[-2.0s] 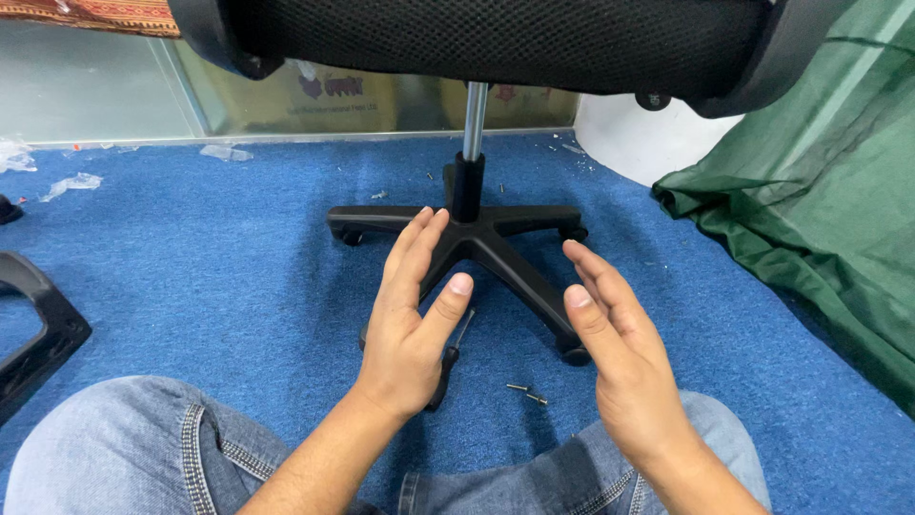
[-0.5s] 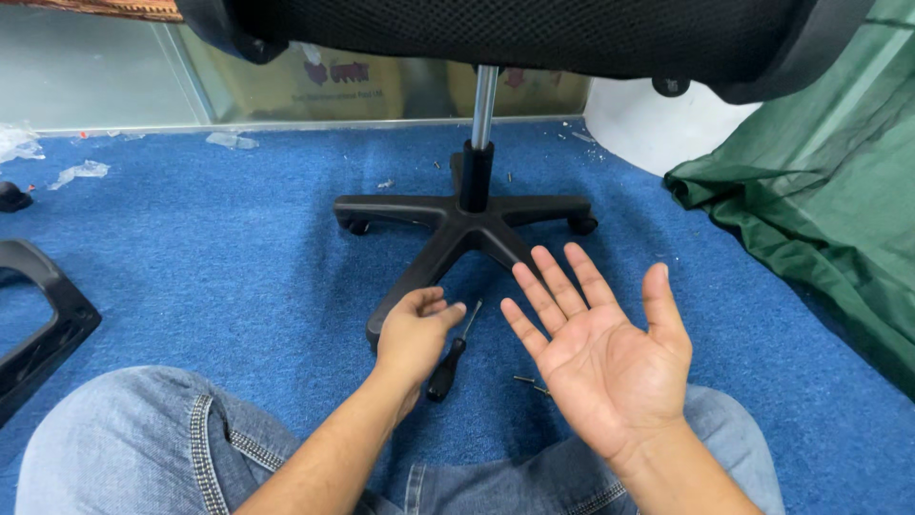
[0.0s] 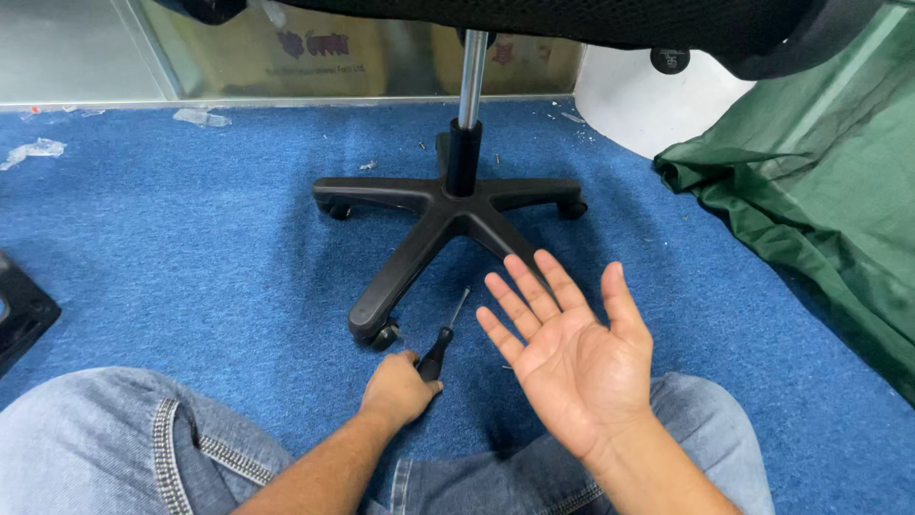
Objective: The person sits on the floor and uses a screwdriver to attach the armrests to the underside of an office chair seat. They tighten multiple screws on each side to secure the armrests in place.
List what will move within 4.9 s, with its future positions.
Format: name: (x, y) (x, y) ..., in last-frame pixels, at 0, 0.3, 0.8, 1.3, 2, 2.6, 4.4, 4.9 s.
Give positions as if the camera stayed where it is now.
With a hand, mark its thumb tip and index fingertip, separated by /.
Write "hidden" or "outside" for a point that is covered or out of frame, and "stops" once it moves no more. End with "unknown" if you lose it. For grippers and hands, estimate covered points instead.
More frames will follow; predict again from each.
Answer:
black-handled screwdriver: (442, 340) (448, 344) (499, 346) (534, 301) (560, 255) (652, 213) outside outside
black office chair: (486, 14) (486, 14) (486, 14) (486, 14) (486, 14) outside outside outside
left hand: (440, 387)/(419, 367) (453, 389)/(426, 374) (503, 364)/(510, 385) (543, 337)/(539, 381) (295, 31)/(311, 52) outside outside outside
right hand: (620, 263)/(531, 247) (594, 290)/(523, 281) (535, 342)/(519, 360) (541, 314)/(514, 326) (562, 273)/(538, 279) (642, 262)/(592, 252) outside (894, 79)/(861, 105)

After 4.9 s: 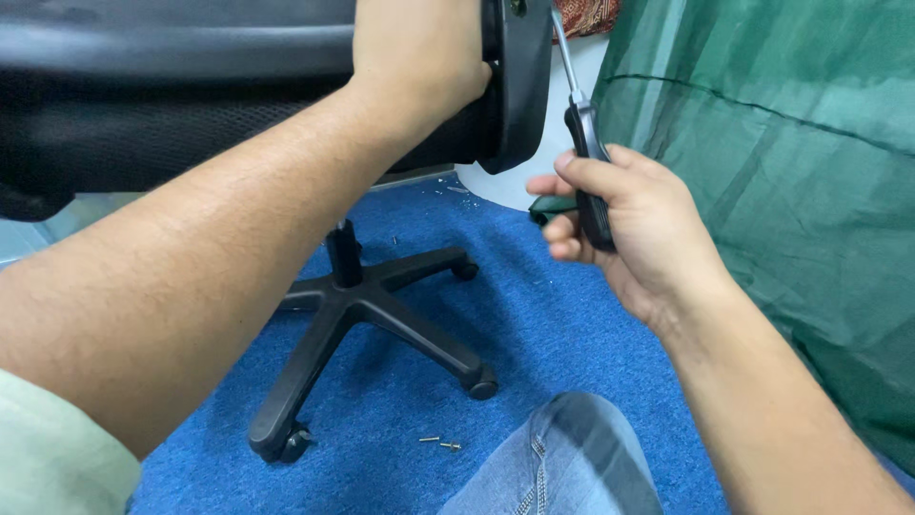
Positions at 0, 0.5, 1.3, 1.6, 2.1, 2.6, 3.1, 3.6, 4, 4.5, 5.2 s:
black-handled screwdriver: (582, 126) (591, 101) (605, 38) (588, 33) (591, 33) (590, 43) (602, 34) (590, 26) (581, 37) (583, 27) (562, 5)
black office chair: (257, 107) (182, 41) outside stops
left hand: (471, 60)/(467, 24) (472, 19)/outside (474, 19)/outside (476, 30)/outside (476, 29)/outside (476, 28)/outside (476, 34)/outside (476, 30)/outside (475, 35)/outside (476, 35)/outside (480, 27)/outside
right hand: (572, 157)/(567, 173) (611, 115)/(593, 103) (657, 33)/(629, 55) (637, 20)/(627, 61) (625, 32)/(635, 69) (640, 26)/(640, 76) (663, 4)/(656, 53) (641, 4)/(639, 49) (622, 34)/(614, 65) (618, 10)/(629, 50) (589, 4)/(591, 13)

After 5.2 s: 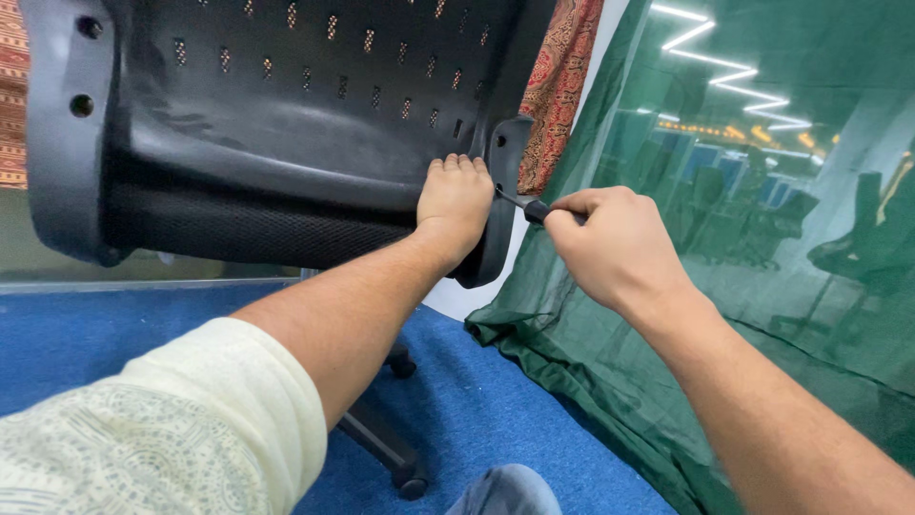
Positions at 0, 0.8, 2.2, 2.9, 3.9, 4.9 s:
black-handled screwdriver: (542, 213) (564, 218) (554, 224) (566, 200) (567, 201) (564, 207)
right hand: (558, 220)/(556, 218) (583, 221)/(580, 232) (582, 220)/(587, 205) (584, 216)/(588, 189) (570, 222)/(578, 190) (575, 239)/(576, 200)

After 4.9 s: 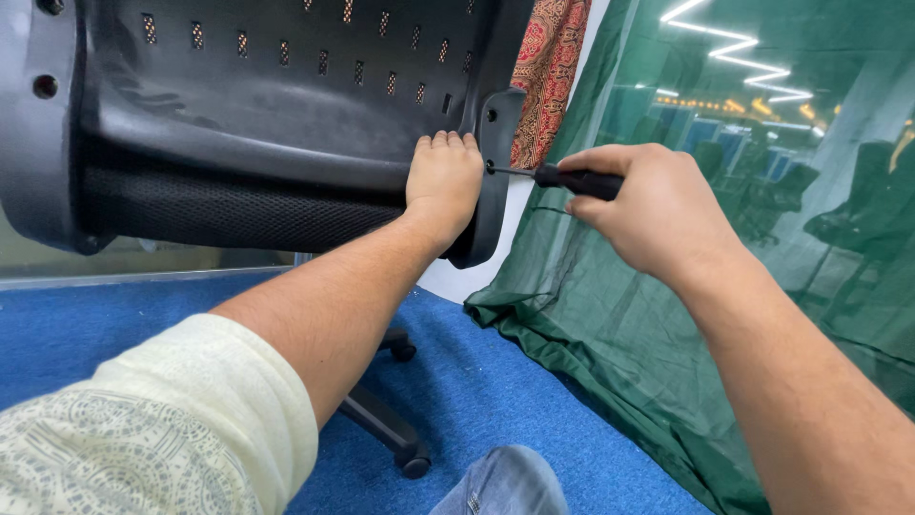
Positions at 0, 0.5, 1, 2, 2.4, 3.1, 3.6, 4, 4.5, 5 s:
right hand: (569, 210)/(569, 169) (577, 183)/(567, 202) (570, 201)/(577, 171) (569, 174)/(566, 190) (570, 207)/(575, 173) (566, 177)/(568, 177) (568, 169)/(567, 133) (573, 166)/(568, 193) (555, 199)/(563, 172) (573, 164)/(584, 166)

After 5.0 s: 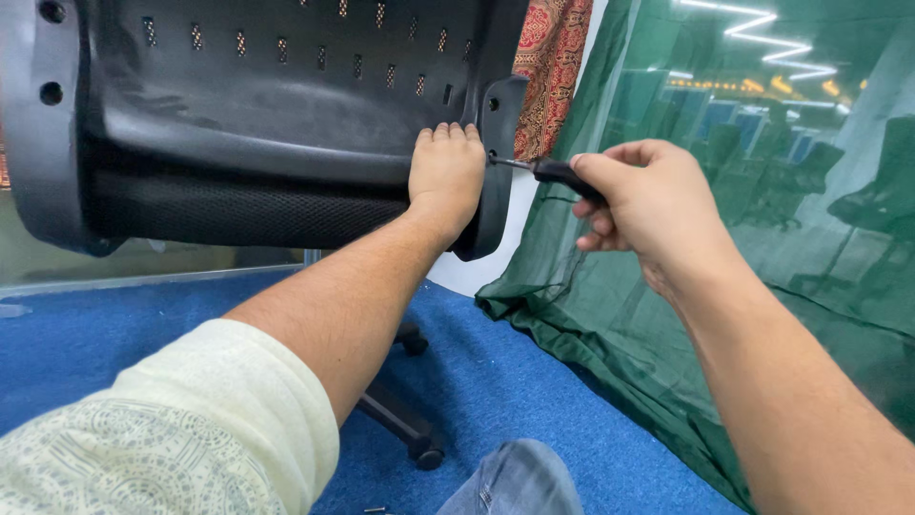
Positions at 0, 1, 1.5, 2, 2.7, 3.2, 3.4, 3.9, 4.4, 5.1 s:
black-handled screwdriver: (555, 172) (555, 159) (551, 165) (551, 167) (550, 165) (556, 154) (551, 155) (548, 154) (550, 163) (544, 162)
right hand: (584, 157)/(595, 159) (592, 150)/(619, 105) (562, 183)/(578, 165) (581, 164)/(609, 110) (559, 194)/(565, 158) (576, 146)/(592, 150) (566, 143)/(589, 152) (558, 149)/(614, 54) (570, 138)/(591, 161) (569, 127)/(591, 139)

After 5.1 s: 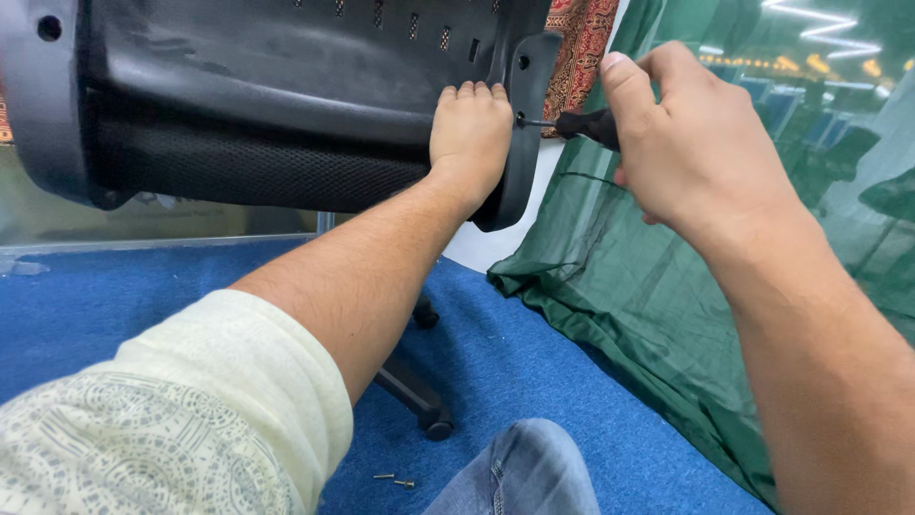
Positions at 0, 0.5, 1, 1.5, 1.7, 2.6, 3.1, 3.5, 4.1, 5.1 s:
black-handled screwdriver: (579, 124) (590, 117) (600, 105) (603, 113) (596, 120) (592, 118) (585, 129) (585, 113) (582, 119) (579, 121)
right hand: (611, 83)/(632, 100) (599, 136)/(638, 30) (623, 72)/(636, 90) (619, 134)/(652, 66) (620, 96)/(641, 99) (602, 120)/(619, 111) (619, 98)/(634, 107) (589, 123)/(633, 62) (591, 138)/(612, 100) (593, 125)/(628, 84)

